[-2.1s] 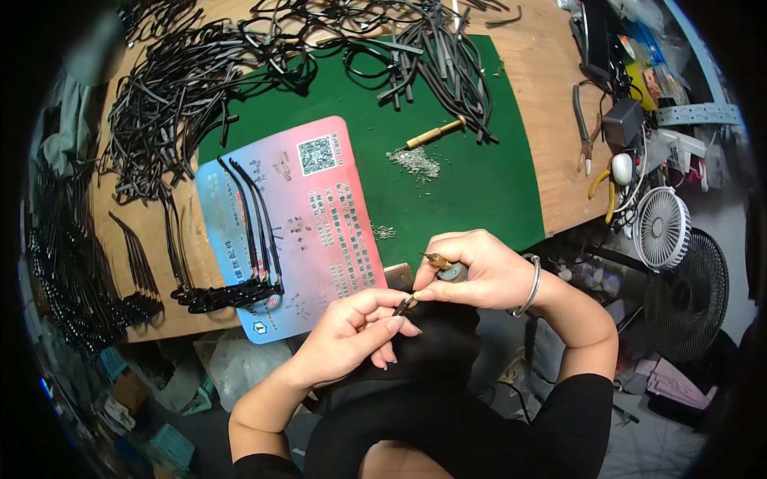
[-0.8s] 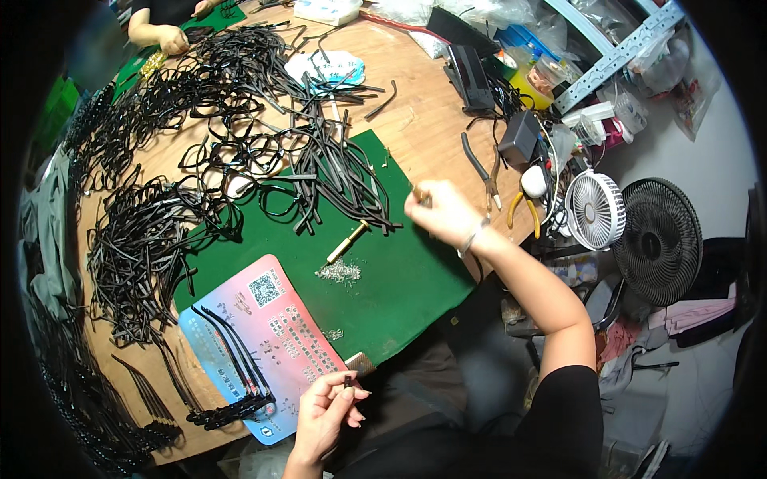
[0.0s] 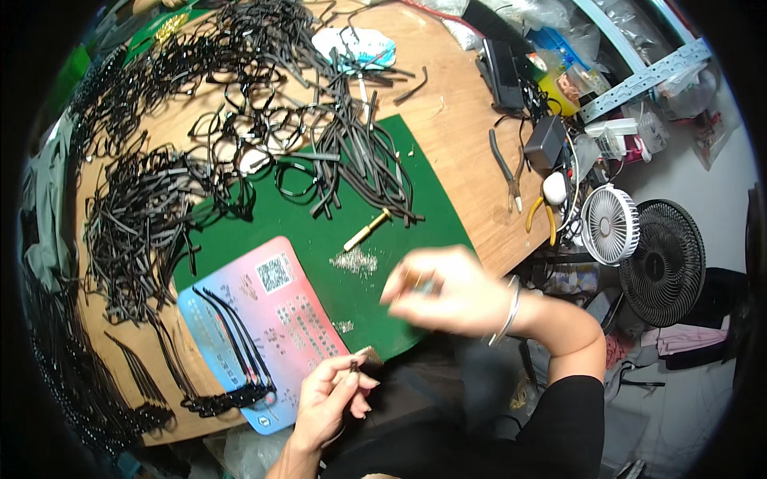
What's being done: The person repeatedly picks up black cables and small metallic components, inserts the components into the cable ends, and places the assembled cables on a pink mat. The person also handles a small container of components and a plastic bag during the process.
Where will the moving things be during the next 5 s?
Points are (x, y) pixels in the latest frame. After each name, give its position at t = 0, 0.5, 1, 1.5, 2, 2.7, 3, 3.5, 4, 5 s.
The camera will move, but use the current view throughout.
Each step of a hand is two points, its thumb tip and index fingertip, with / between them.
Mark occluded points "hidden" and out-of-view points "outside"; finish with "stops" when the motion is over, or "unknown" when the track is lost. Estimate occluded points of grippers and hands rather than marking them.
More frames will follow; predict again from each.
green electric screwdriver with brass tip: (421, 283) (390, 336) (387, 345) (402, 323) (409, 299) (382, 334) (360, 356) (353, 354) (353, 350) (393, 322)
black eyeglass temple arm: (354, 369) (362, 371) (363, 372) (338, 373) (340, 350) (330, 356) (328, 359) (329, 358) (327, 356) hidden
left hand: (351, 374)/(359, 359) (361, 379)/(368, 358) (362, 382)/(368, 364) (334, 382)/(336, 359) (337, 360)/(338, 337) (330, 361)/(332, 341) (331, 358)/(329, 340) (331, 354)/(327, 337) (329, 353)/(327, 334) (333, 160)/(339, 150)
right hand: (397, 309)/(390, 296) (364, 352)/(358, 345) (354, 361)/(356, 354) (398, 338)/(391, 310) (398, 314)/(379, 290) (387, 341)/(367, 325) (363, 365)/(339, 353) (354, 354)/(342, 357) (348, 354)/(342, 345) (387, 334)/(376, 318)

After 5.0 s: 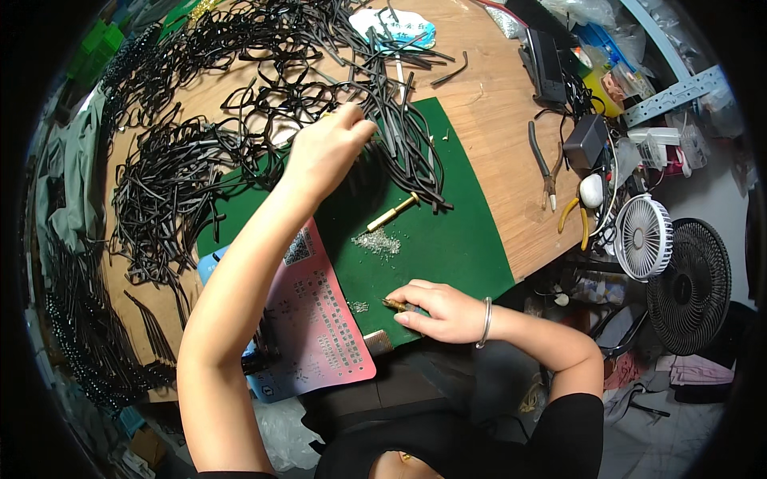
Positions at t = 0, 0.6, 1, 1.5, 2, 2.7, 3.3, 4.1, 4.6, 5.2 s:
green electric screwdriver with brass tip: (407, 308) (459, 125) (478, 226) (406, 321) (398, 320) (415, 300) (423, 277) (366, 338) (373, 350) (357, 335)
black eyeglass temple arm: hidden (308, 406) (306, 409) (368, 359) (365, 355) (335, 344) (339, 342) (335, 338) stops
left hand: (359, 139)/(366, 129) (251, 334)/(265, 329) (265, 338)/(281, 333) (368, 363)/(373, 342) (368, 360)/(373, 341) (332, 351)/(336, 333) (337, 349)/(342, 329) (337, 343)/(335, 317) (337, 342)/(336, 315) (335, 336)/(334, 311)
right hand: (399, 320)/(391, 303) (439, 135)/(449, 141) (449, 245)/(450, 242) (383, 345)/(382, 342) (377, 342)/(377, 343) (416, 316)/(406, 288) (411, 293)/(394, 263) (366, 347)/(349, 334) (360, 341)/(351, 334) (354, 342)/(347, 321)

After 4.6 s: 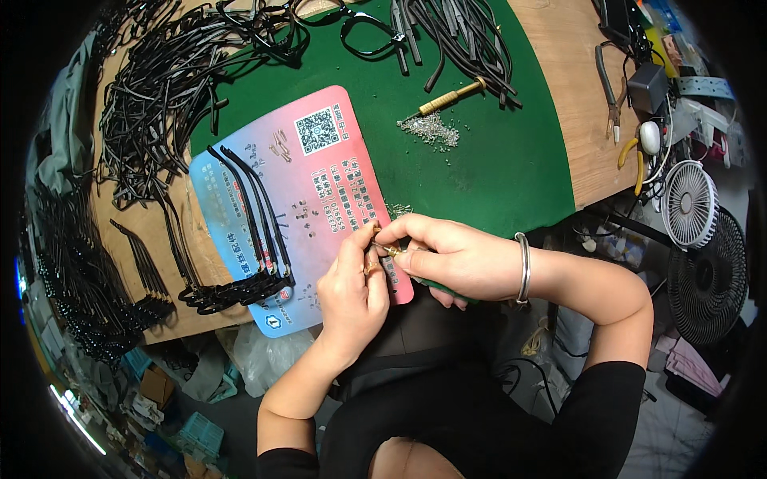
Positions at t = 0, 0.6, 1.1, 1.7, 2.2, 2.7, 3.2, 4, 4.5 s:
green electric screwdriver with brass tip: (417, 271) (395, 250) (441, 218) (375, 19) (436, 281) (434, 281) (445, 265) (481, 217) (467, 224)
black eyeglass temple arm: hidden hidden hidden (361, 284) (338, 251) (318, 276) (274, 263) (325, 290) (323, 290)
black eyeglass temple arm: (368, 249) (363, 246) (354, 216) (375, 323) (365, 298) (365, 185) (341, 182) (393, 193) (400, 193)
black eyeglass front frame: (349, 18) (349, 18) (349, 18) (361, 32) (399, 277) (398, 278) (398, 280) (378, 297) (379, 302)
left hand: (367, 258)/(370, 222) (366, 251)/(367, 218) (358, 226)/(377, 207) (369, 264)/(373, 248) (328, 219)/(326, 194) (338, 222)/(331, 206) (333, 228)/(337, 217) (346, 242)/(353, 227) (347, 238)/(355, 224)
right hand: (404, 257)/(387, 248) (392, 259)/(383, 231) (433, 232)/(428, 204) (393, 32)/(397, 33) (427, 285)/(429, 272) (424, 287)/(427, 271) (425, 283)/(424, 249) (467, 239)/(448, 207) (463, 241)/(430, 213)

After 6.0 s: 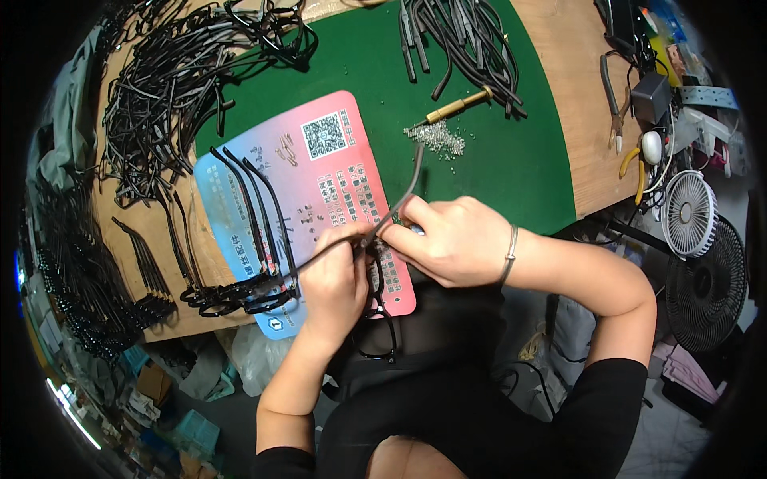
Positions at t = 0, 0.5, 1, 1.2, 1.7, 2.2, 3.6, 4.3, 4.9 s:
green electric screwdriver with brass tip: (415, 230) (457, 229) (473, 227) (470, 227) (471, 224) (468, 226) (437, 270) (427, 266) (544, 144)
black eyeglass temple arm: (302, 266) (274, 162) (274, 162) (274, 162) (268, 159) (255, 156) (269, 132) (278, 121) (250, 421)
black eyeglass temple arm: (404, 199) (316, 185) (275, 279) (283, 296) (360, 403) (347, 366) (347, 351) (351, 354) (202, 409)
black eyeglass front frame: (379, 304) (363, 232) (363, 232) (363, 232) (362, 235) (357, 226) (364, 219) (367, 217) outside
left hand: (354, 237)/(359, 222) (313, 251)/(291, 207) (321, 280)/(304, 276) (330, 289)/(323, 283) (397, 323)/(398, 317) (386, 298)/(384, 292) (387, 286)/(384, 284) (389, 285)/(386, 284) (234, 454)/(224, 432)
right hand: (417, 251)/(395, 227) (456, 252)/(445, 206) (464, 243)/(439, 216) (461, 241)/(437, 215) (459, 246)/(430, 219) (449, 247)/(430, 219) (436, 289)/(412, 278) (430, 281)/(411, 267) (540, 150)/(547, 119)

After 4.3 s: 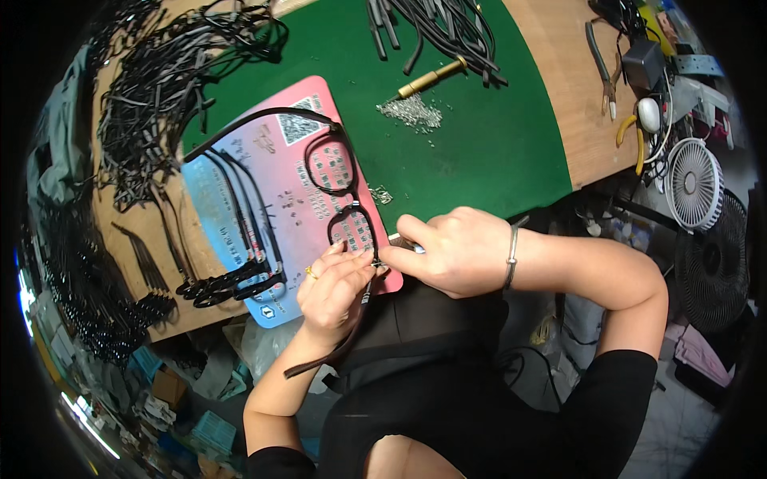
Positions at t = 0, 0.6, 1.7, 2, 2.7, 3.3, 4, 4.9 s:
green electric screwdriver with brass tip: (416, 249) (534, 120) (401, 141) hidden hidden hidden hidden hidden
black eyeglass temple arm: (255, 116) (237, 409) hidden hidden hidden hidden hidden hidden
black eyeglass temple arm: (342, 342) (194, 398) hidden hidden hidden hidden hidden hidden
black eyeglass front frame: (350, 202) (250, 474) (229, 269) hidden hidden hidden hidden hidden
left hand: (379, 271)/(374, 270) (225, 444)/(216, 422) (249, 257)/(207, 247) (145, 332)/(141, 337) (150, 301)/(146, 341) (138, 338)/(133, 358) (110, 183)/(96, 193) (111, 154)/(107, 167)
right hand: (420, 265)/(398, 251) (529, 124)/(533, 91) (423, 143)/(404, 118) (285, 98)/(279, 92) (109, 230)/(115, 220) (99, 184)/(103, 171) unknown

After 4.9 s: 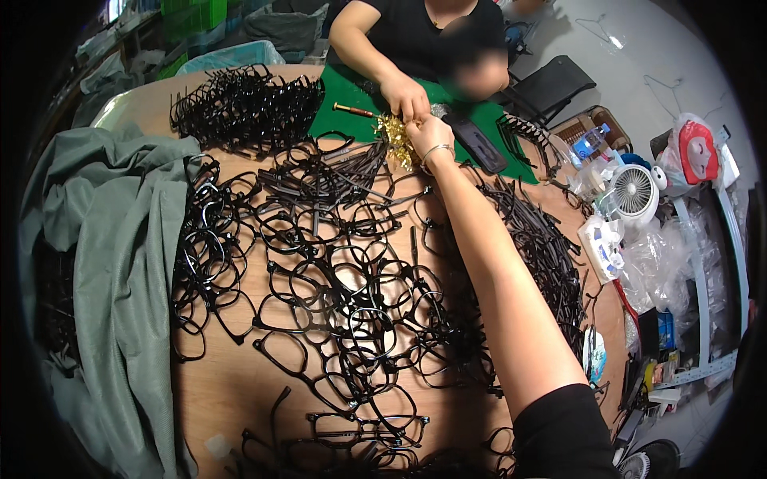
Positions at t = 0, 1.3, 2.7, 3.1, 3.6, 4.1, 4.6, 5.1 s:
handful of small gold metal parts: (407, 139) outside (579, 471) stops
right hand: (410, 125)/(415, 123) (582, 462)/(576, 465) (573, 469)/(571, 468) outside (575, 477)/(572, 472) outside outside (558, 464)/(552, 462)

